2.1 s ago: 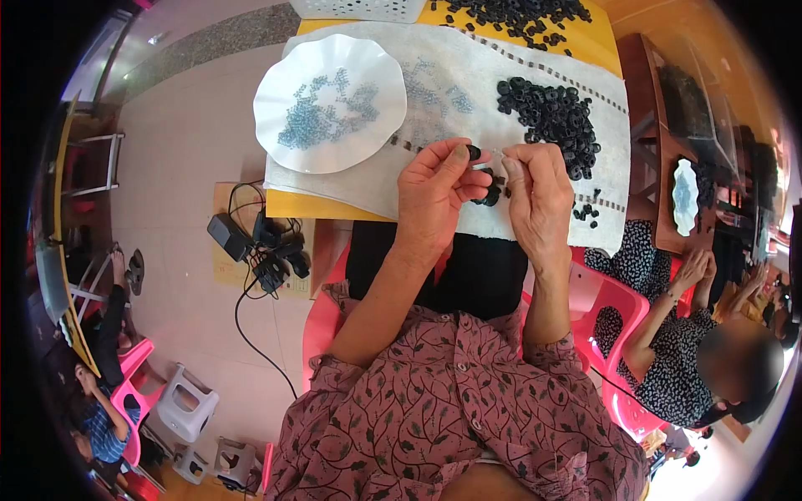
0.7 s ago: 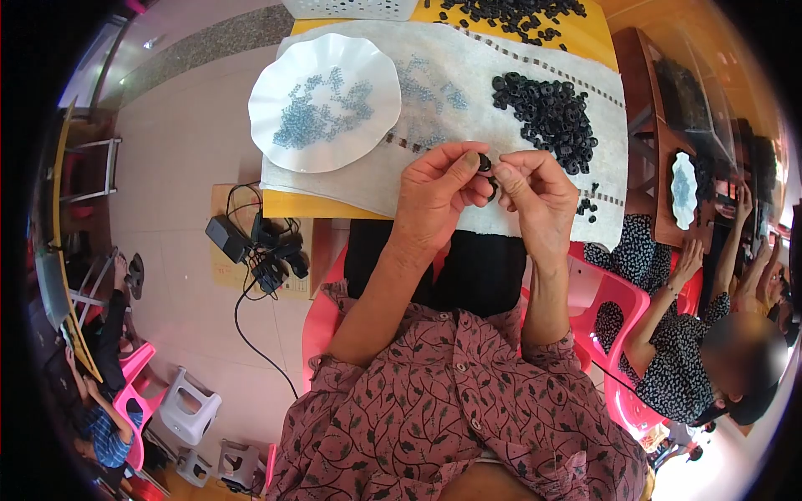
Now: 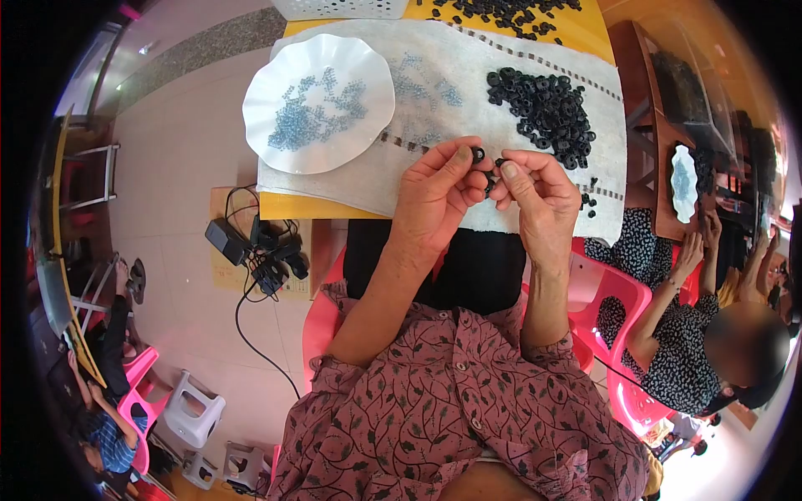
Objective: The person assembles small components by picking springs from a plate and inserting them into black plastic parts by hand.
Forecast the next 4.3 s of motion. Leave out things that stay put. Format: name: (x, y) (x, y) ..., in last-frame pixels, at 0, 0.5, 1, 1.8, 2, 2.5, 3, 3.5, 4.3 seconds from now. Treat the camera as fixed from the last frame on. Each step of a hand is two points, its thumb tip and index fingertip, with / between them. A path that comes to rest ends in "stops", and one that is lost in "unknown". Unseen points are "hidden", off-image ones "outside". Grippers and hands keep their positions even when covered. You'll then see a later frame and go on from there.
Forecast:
black plastic ring part: (477, 154) (481, 156) (483, 158) (485, 163) (485, 165) (490, 168) (489, 172) (485, 166) (489, 173)
left hand: (460, 153)/(474, 144) (465, 155)/(473, 143) (469, 157)/(477, 143) (475, 160)/(484, 151) (475, 161)/(483, 151) (478, 162)/(487, 155) (481, 167)/(488, 159) (473, 162)/(481, 152) (480, 168)/(486, 161)
right hand: (509, 169)/(505, 156) (502, 167)/(500, 157) (497, 167)/(499, 159) (496, 171)/(499, 165) (495, 170)/(498, 165) (499, 174)/(502, 171) (499, 177)/(500, 177) (495, 174)/(499, 172) (495, 178)/(498, 179)

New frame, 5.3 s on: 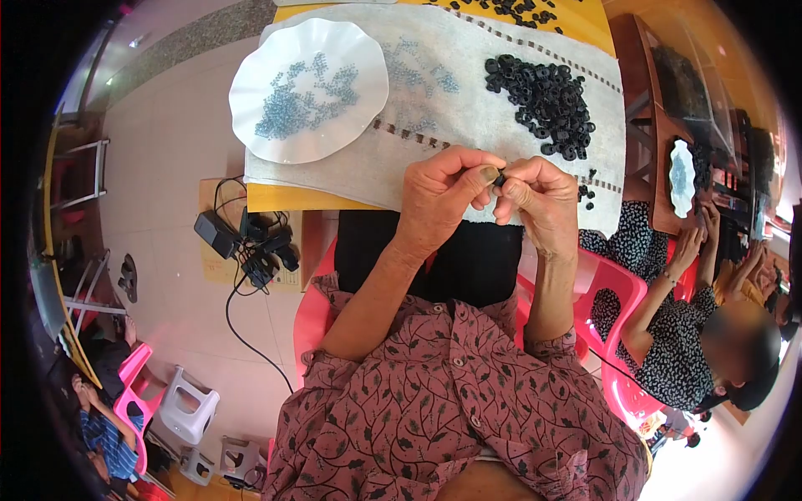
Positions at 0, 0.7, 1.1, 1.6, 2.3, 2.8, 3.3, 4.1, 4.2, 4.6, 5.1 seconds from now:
black plastic ring part: (497, 178) (488, 161) (493, 166) (497, 169) stops
left hand: (491, 170)/(498, 165) (471, 153)/(489, 146) (474, 157)/(492, 149) (478, 161)/(491, 150) (483, 166)/(493, 154) stops

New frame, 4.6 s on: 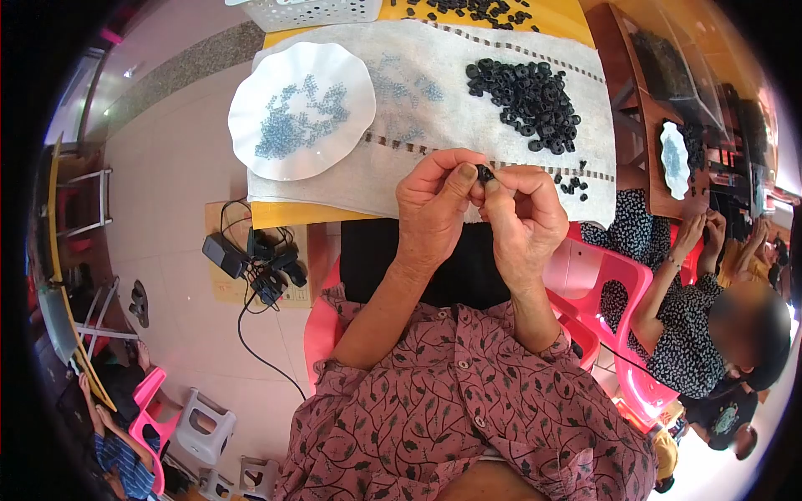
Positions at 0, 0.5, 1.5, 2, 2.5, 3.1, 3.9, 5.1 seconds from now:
left hand: (469, 168)/(477, 156) (469, 168)/(475, 158) (474, 173)/(481, 165) (469, 169)/(477, 163) (467, 166)/(475, 155) (464, 168)/(471, 158) (481, 178)/(485, 174) (442, 159)/(455, 153)
right hand: (493, 185)/(499, 181) (487, 181)/(497, 183) (493, 185)/(491, 181) (488, 180)/(491, 181) (488, 178)/(490, 172) (477, 185)/(490, 182) (492, 190)/(500, 193) (496, 172)/(485, 169)

